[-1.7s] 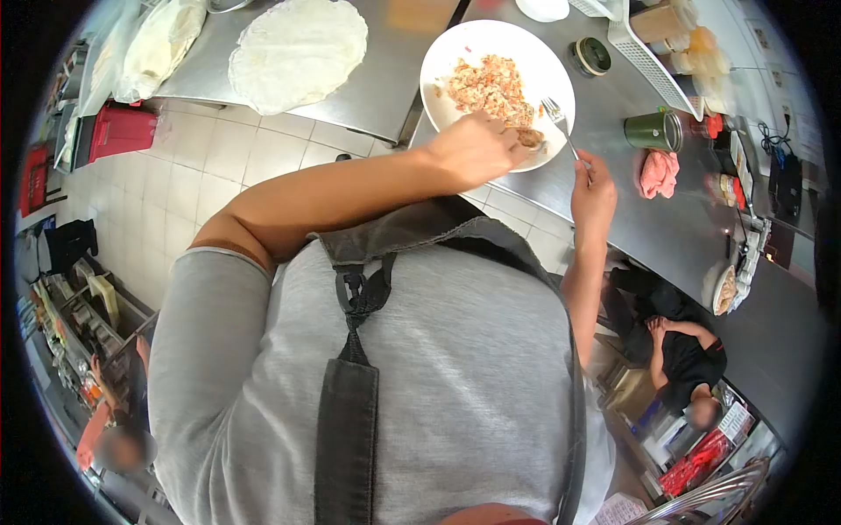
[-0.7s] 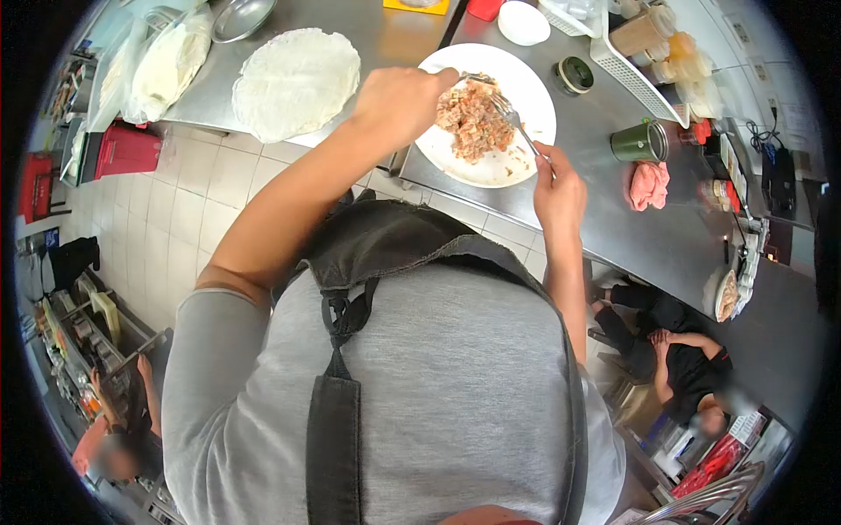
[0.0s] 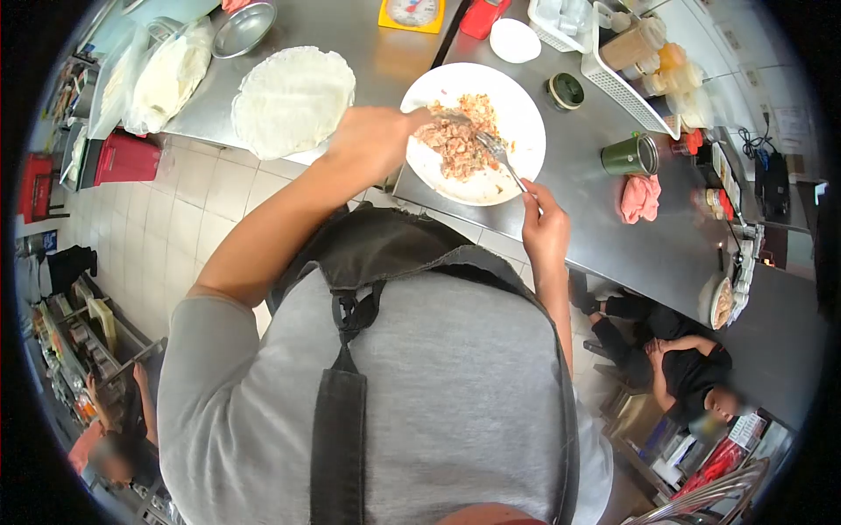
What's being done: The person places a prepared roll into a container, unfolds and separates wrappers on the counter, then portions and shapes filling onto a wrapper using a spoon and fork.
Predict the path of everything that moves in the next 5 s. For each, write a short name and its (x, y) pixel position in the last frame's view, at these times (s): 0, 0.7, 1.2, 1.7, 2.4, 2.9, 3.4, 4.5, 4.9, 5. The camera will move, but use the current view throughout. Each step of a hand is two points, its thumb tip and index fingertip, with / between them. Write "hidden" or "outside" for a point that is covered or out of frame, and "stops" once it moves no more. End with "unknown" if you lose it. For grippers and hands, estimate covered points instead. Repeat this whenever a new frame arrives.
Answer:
metal spoon: (440, 117) (407, 147) (407, 147) (407, 147) hidden hidden hidden hidden hidden hidden
green steel tumbler: (629, 156) (629, 156) (629, 158) (645, 204) (490, 90) (206, 23) hidden hidden hidden hidden
left hand: (402, 134)/(420, 125) (370, 148)/(374, 112) (198, 295)/(175, 279) (163, 177)/(155, 184) (203, 91)/(207, 82) (204, 96)/(206, 86) (202, 91)/(202, 83) (196, 91)/(198, 89) stops
right hand: (522, 189)/(519, 180) (607, 169)/(649, 185) (614, 148)/(650, 169) (620, 191)/(663, 229) (246, 106)/(317, 40) (183, 67)/outside unknown

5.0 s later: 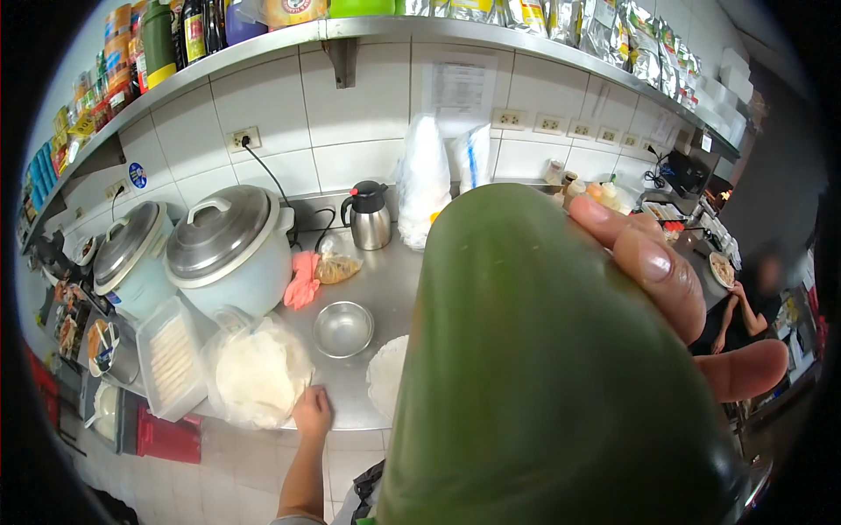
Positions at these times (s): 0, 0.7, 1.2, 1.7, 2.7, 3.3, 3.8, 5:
green steel tumbler: (552, 367) (542, 411) (508, 471) outside hidden (412, 513) (407, 293) (398, 266)
right hand: (550, 391)/(781, 308) (495, 472)/(803, 363) unknown

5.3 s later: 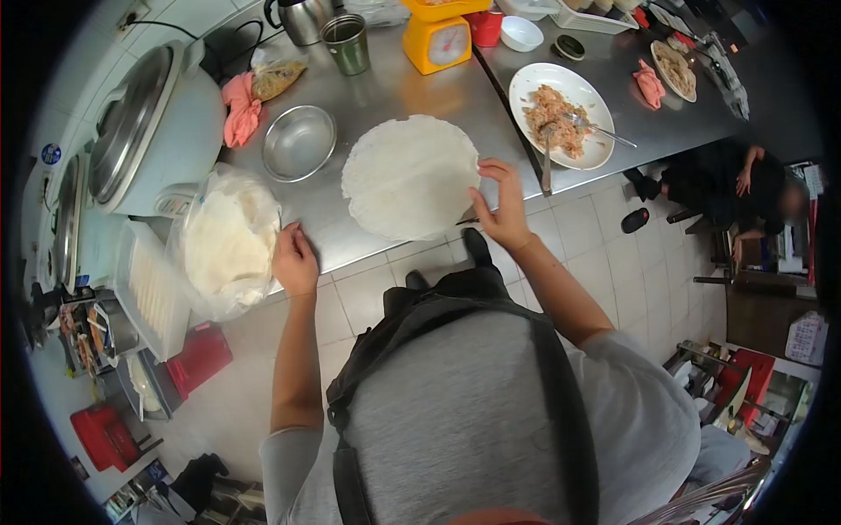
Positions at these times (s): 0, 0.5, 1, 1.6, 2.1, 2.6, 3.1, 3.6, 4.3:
metal spoon: (547, 157) (547, 157) (549, 137) (553, 106) outside outside outside outside (328, 124)
metal fork: (602, 131) (591, 131) (638, 116) (594, 117) outside outside outside outside outside
portion of orange-pink filling: outside outside outside outside outside outside outside outside (345, 106)
left hand: (298, 230)/(297, 223) (468, 175)/(456, 144) (551, 164)/(536, 129) (545, 118)/(539, 99) outside outside outside outside (314, 133)/(316, 134)
right hand: (478, 185)/(487, 163) (613, 143)/(620, 138) (639, 142)/(633, 138) (610, 139)/(603, 128) outside outside outside outside outside

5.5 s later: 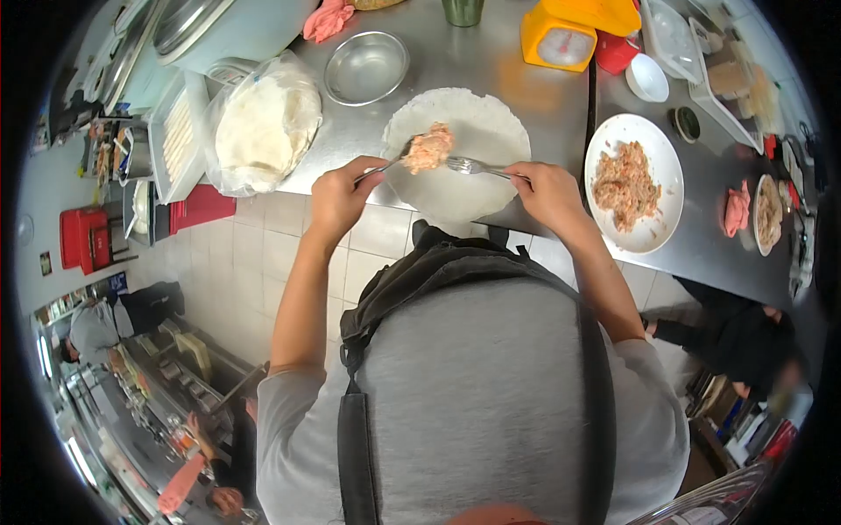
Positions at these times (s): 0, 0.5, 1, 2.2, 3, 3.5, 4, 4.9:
metal spoon: (389, 163) (413, 145) (413, 172) (436, 173) (446, 173) (463, 182) (464, 175) (451, 170)
metal fork: (486, 168) (508, 175) (497, 191) (508, 197) (516, 206) (506, 204) (514, 207) (496, 204)
portion of orange-pink filling: (428, 148) (448, 163) (457, 167) (461, 168) (467, 170) stops
left hand: (380, 173)/(381, 162) (392, 157)/(399, 147) (381, 187)/(401, 178) (414, 183)/(425, 177) (426, 182)/(439, 176) (435, 183)/(446, 181) (441, 184)/(452, 178) (423, 176)/(438, 171)
right hand: (516, 176)/(511, 170) (537, 204)/(529, 190) (532, 234)/(512, 204) (535, 230)/(527, 213) (541, 238)/(538, 222) (531, 239)/(528, 222) (536, 235)/(532, 220) (520, 233)/(517, 218)

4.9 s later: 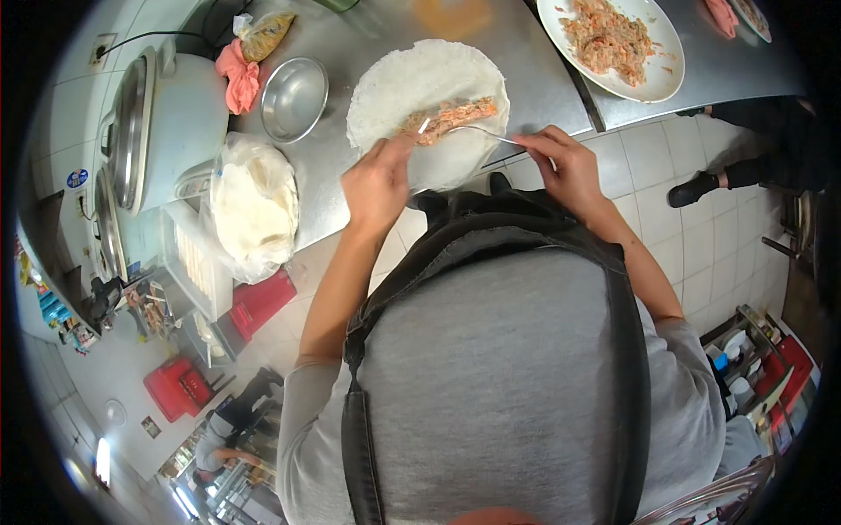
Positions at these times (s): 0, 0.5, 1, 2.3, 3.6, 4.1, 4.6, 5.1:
metal spoon: (422, 130) (448, 119) (409, 140) (453, 124) (383, 145) (403, 153) (380, 156) (369, 169)
metal fork: (491, 134) (511, 123) (498, 124) (530, 120) (471, 132) (494, 132) (458, 145) (474, 139)
portion of orange-pink filling: (448, 118) (452, 115) (446, 123) (449, 117) (441, 121) (441, 123) (438, 125) (429, 133)
left hand: (400, 154)/(410, 138) (426, 134)/(436, 124) (391, 161)/(396, 148) (424, 139)/(435, 131) (371, 170)/(378, 156) (378, 176)/(386, 163) (361, 181)/(367, 168) (350, 196)/(355, 182)
right hand: (535, 148)/(521, 133) (554, 139)/(539, 125) (541, 140)/(525, 125) (572, 133)/(560, 119) (510, 144)/(497, 132) (537, 146)/(524, 133) (503, 151)/(489, 140) (515, 148)/(500, 137)

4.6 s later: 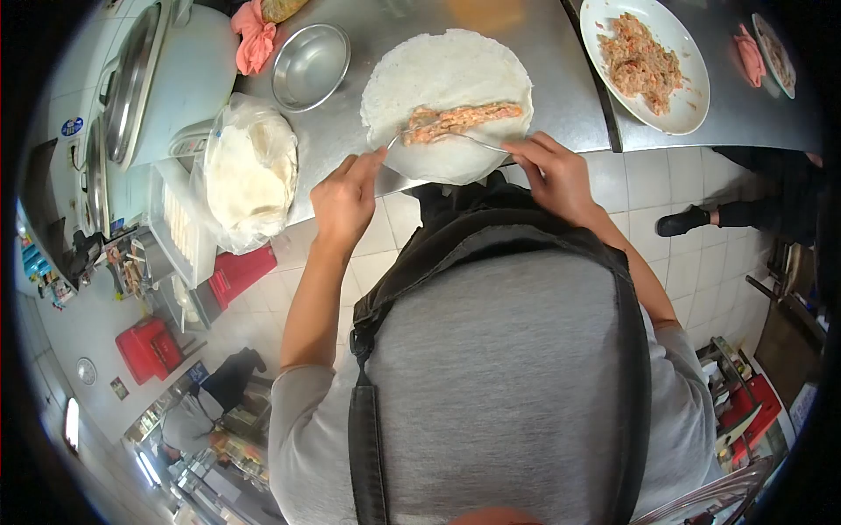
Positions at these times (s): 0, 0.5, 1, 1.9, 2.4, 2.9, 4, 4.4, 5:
metal spoon: (396, 139) (381, 152) (375, 136) (398, 138) (437, 130) (413, 126) (390, 147) (374, 144) (387, 157)
metal fork: (478, 142) (495, 138) (487, 59) (479, 132) (502, 121) (518, 133) (493, 133) (485, 142) (456, 141)
portion of orange-pink filling: (461, 118) (450, 124) (452, 123) (475, 111) (479, 110) (480, 112) (467, 117) (460, 118) (457, 118)
left hand: (371, 163)/(380, 150) (357, 177)/(365, 163) (362, 155)/(366, 139) (378, 160)/(388, 145) (416, 151)/(424, 138) (400, 146)/(406, 132) (370, 175)/(379, 161) (357, 171)/(364, 158) (367, 180)/(373, 169)
right hand: (523, 155)/(511, 143) (533, 154)/(522, 141) (512, 71)/(521, 61) (515, 140)/(519, 137) (543, 135)/(543, 130) (554, 142)/(554, 136) (528, 142)/(528, 136) (516, 146)/(519, 140) (487, 145)/(489, 140)

